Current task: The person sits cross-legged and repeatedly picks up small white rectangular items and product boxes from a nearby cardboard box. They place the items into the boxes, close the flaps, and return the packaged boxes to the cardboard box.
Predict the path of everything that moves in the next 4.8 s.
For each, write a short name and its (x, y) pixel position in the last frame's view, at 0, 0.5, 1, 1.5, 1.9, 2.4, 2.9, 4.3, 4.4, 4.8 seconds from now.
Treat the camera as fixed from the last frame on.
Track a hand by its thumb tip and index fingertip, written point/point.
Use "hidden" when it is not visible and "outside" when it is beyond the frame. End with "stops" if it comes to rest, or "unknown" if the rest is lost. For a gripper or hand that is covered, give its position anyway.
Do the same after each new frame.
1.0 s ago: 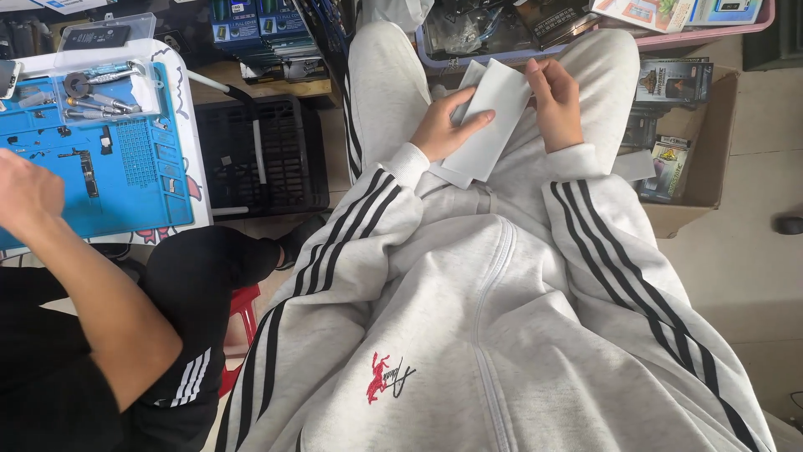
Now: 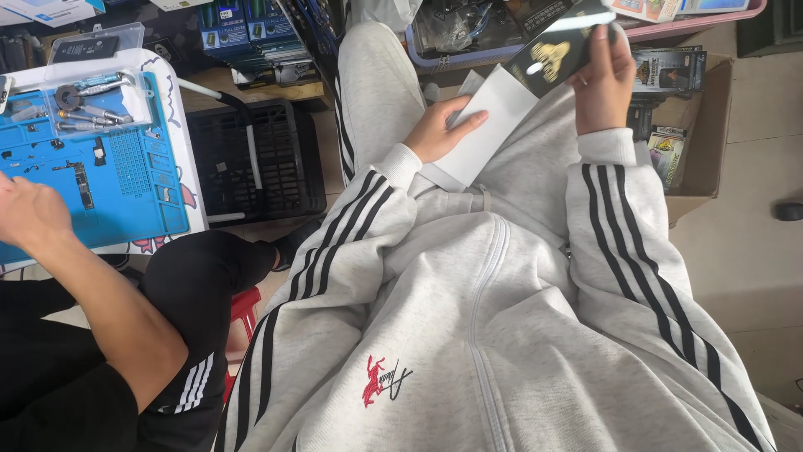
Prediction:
white paper sleeves: (483, 128) (468, 131) (462, 132) (458, 123) (462, 132) (461, 129) (462, 130) (462, 132) (463, 133) (456, 119)
black screen protector with gold logo: (561, 48) (531, 68) (510, 65) (495, 49) (512, 69) (510, 62) (508, 63) (512, 69) (513, 68) (490, 46)
left hand: (486, 113)/(492, 111) (474, 93)/(475, 117) (471, 94)/(484, 87) (457, 84)/(467, 78) (475, 99)/(488, 90) (471, 94)/(484, 89) (469, 95)/(481, 86) (473, 97)/(485, 93) (473, 97)/(484, 89) (455, 82)/(466, 80)
right hand: (597, 28)/(588, 24) (576, 39)/(561, 40) (539, 56)/(545, 12) (493, 97)/(471, 75) (541, 52)/(555, 6) (524, 65)/(496, 54) (500, 90)/(485, 59) (554, 46)/(555, 9) (549, 48)/(572, 3) (487, 113)/(468, 84)

